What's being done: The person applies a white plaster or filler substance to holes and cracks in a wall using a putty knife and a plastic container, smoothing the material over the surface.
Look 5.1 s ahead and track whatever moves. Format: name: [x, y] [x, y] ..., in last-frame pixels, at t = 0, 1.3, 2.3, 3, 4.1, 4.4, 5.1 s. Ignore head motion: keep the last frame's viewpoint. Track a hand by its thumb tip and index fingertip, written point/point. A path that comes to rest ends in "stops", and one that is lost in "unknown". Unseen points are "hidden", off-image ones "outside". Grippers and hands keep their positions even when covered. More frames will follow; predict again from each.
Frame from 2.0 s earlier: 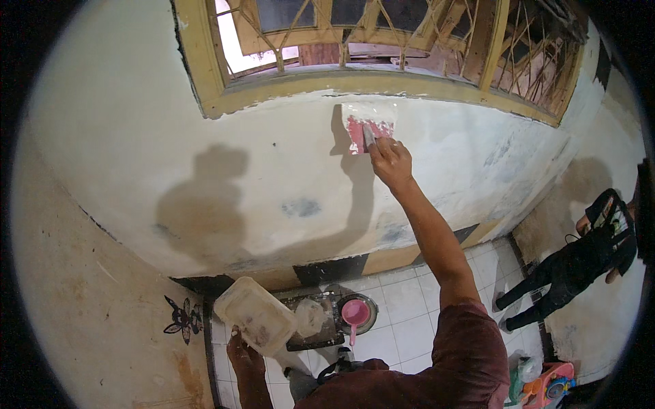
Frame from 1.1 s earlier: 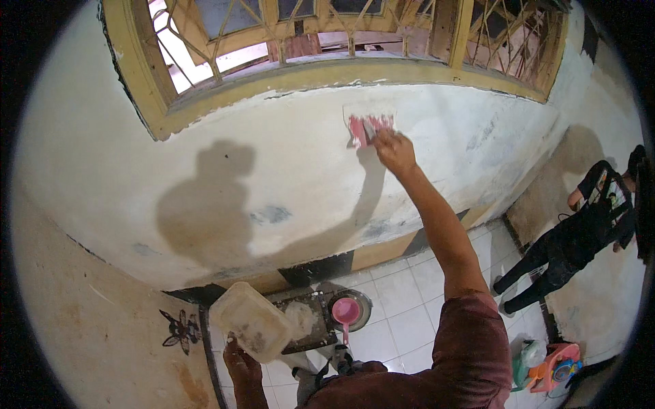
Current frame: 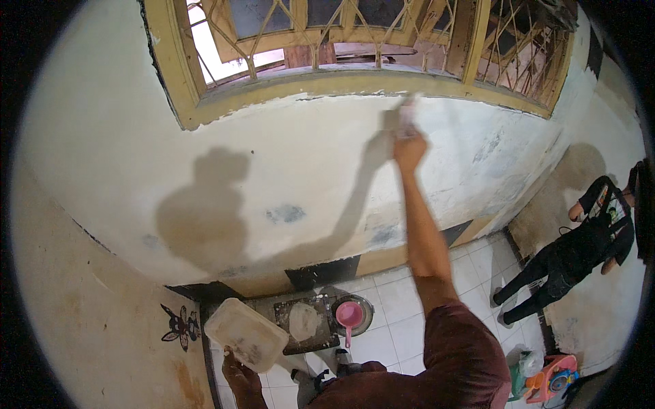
red putty knife: [406, 121] [337, 118] [392, 130] [308, 142] [365, 267] [366, 270] [409, 246]
rectangular plastic container: [247, 334] [250, 340] [251, 334] [259, 327] [346, 291] [348, 289] [348, 280]
left hand: [226, 348]/[234, 338] [231, 358]/[236, 345] [229, 351]/[238, 340] [239, 343]/[245, 333] [334, 302]/[322, 289] [336, 302]/[324, 287] [326, 293]/[325, 287]
right hand: [392, 132]/[399, 127] [319, 141]/[329, 137] [399, 154]/[398, 152] [307, 164]/[311, 160] [383, 273]/[383, 271] [385, 276]/[380, 275] [430, 252]/[416, 247]

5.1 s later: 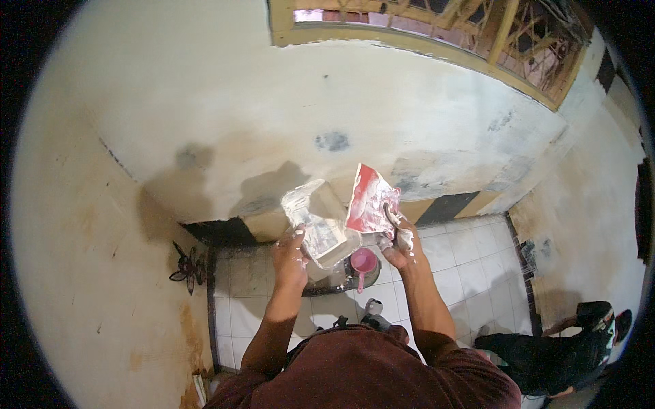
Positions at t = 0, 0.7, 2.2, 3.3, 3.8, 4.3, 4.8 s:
red putty knife: [372, 201] [428, 128] [465, 119] [421, 111] [385, 114] [423, 130] [349, 114]
rectangular plastic container: [320, 223] [311, 239] [320, 224] [281, 255] [296, 245] stops
left hand: [301, 230]/[303, 227] [295, 247]/[299, 241] [302, 231]/[305, 225] [265, 267]/[270, 260] [279, 256]/[284, 250] [284, 259]/[286, 251] [280, 263]/[283, 253]
right hand: [389, 209]/[380, 203] [430, 142]/[435, 127] [459, 129]/[460, 127] [419, 124]/[422, 114] [391, 130]/[394, 123] [433, 138]/[432, 133] [360, 128]/[361, 121]

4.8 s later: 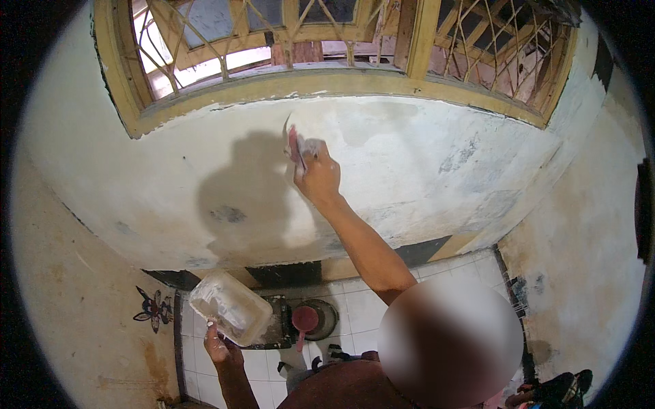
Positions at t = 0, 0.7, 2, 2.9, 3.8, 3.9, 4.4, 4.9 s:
red putty knife: [296, 145] [422, 148] [425, 131] [434, 135] [346, 171] [352, 159] [370, 139] [389, 124]
rectangular plastic container: [231, 309] [228, 315] [200, 310] [205, 311] [205, 310] [207, 309] [227, 305] [235, 316]
left hand: [209, 323]/[218, 309] [206, 329]/[216, 318] [181, 320]/[192, 313] [185, 323]/[196, 315] [184, 321]/[196, 312] [187, 321]/[198, 312] [203, 320]/[213, 310] [214, 328]/[224, 317]
right hand: [309, 163]/[311, 154] [416, 161]/[420, 150] [404, 146]/[415, 141] [421, 148]/[428, 147] [356, 182]/[353, 175] [358, 174]/[356, 165] [381, 159]/[376, 152] [377, 140]/[387, 132]

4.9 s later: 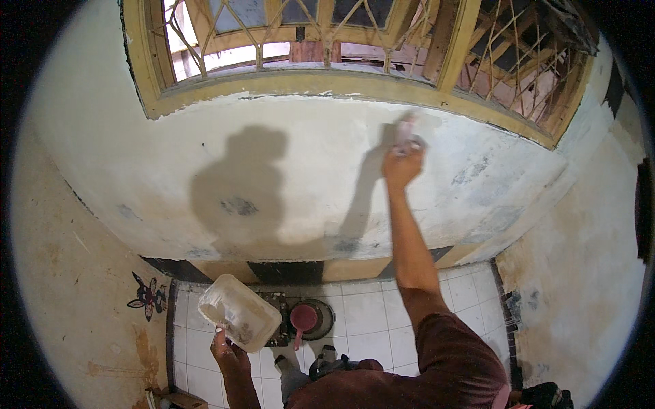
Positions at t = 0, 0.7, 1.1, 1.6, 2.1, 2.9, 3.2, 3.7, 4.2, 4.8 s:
red putty knife: [405, 133] [378, 139] [315, 130] [282, 138] [260, 159] [321, 174] [369, 172] [400, 175] [400, 190] [282, 233]
rectangular plastic container: [239, 313] [231, 310] [196, 313] [196, 310] [192, 316] [203, 322] [213, 318] [250, 301] [260, 301] [253, 300]
left hand: [218, 325]/[227, 314] [210, 323]/[220, 314] [176, 325]/[188, 315] [175, 322]/[186, 313] [172, 329]/[185, 321] [183, 333]/[194, 324] [190, 328]/[202, 321] [225, 313]/[235, 301] [238, 309]/[246, 298] [233, 309]/[243, 300]
right hand: [393, 148]/[404, 141] [372, 158]/[376, 147] [322, 153]/[318, 144] [294, 161]/[292, 154] [272, 178]/[266, 172] [332, 188]/[328, 177] [376, 189]/[368, 173] [402, 191]/[400, 177] [403, 200]/[406, 196] [294, 241]/[286, 231]

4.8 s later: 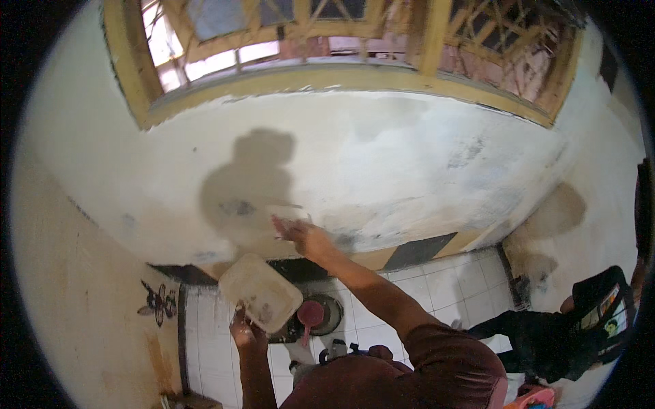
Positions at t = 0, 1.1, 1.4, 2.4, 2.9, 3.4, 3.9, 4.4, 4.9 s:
red putty knife: [288, 227] [241, 301] [235, 306] [227, 306] [233, 303] [222, 310] stops
rectangular plastic container: [260, 293] [223, 306] [215, 314] [207, 317] [208, 310] [211, 308] [217, 309] [224, 307] [228, 307]
left hand: [240, 304]/[250, 295] [209, 311]/[211, 301] [201, 318]/[201, 306] [193, 320]/[196, 304] [193, 313]/[196, 299] [192, 317]/[197, 296] [199, 314]/[204, 300] [205, 310]/[210, 300] [209, 309]/[215, 299]
right hand: [299, 234]/[291, 225] [248, 309]/[254, 303] [240, 318]/[250, 314] [239, 319]/[236, 312] [239, 314]/[242, 312] [231, 319]/[233, 316] [231, 323]/[225, 311] [235, 327]/[227, 318] [238, 327]/[233, 317]

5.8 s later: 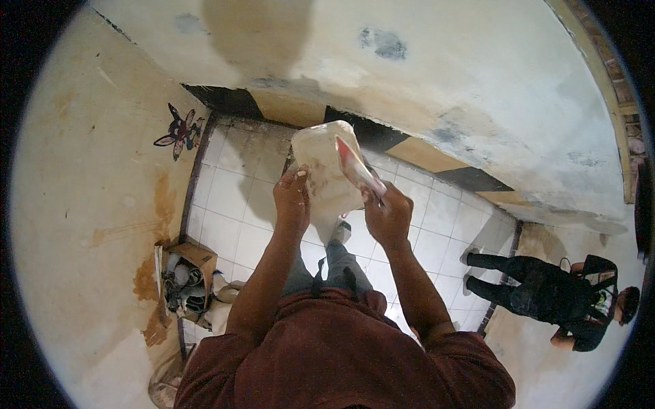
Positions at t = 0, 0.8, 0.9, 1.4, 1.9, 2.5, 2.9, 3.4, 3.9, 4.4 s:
red putty knife: [356, 169] [335, 198] [336, 192] [328, 170] [323, 170] [322, 173] [340, 175] [325, 175] stops
rectangular plastic container: [327, 168] [267, 187] [271, 191] [279, 190] [280, 187] [295, 168] [314, 166] [291, 165] [287, 170] [287, 171]
left hand: [304, 171]/[307, 162] [250, 184]/[255, 184] [253, 188]/[257, 188] [265, 190]/[264, 189] [265, 185]/[264, 183] [280, 167]/[287, 164] [295, 161]/[304, 159] [274, 163]/[280, 161] [273, 168]/[273, 167] [273, 167]/[274, 166]
right hand: [368, 190]/[371, 181] [344, 203]/[342, 204] [341, 199]/[338, 200] [331, 172]/[331, 177] [325, 172]/[327, 172] [324, 179]/[324, 180] [331, 180]/[331, 180] [328, 179]/[326, 179] [331, 179]/[330, 179] [331, 182]/[333, 178]

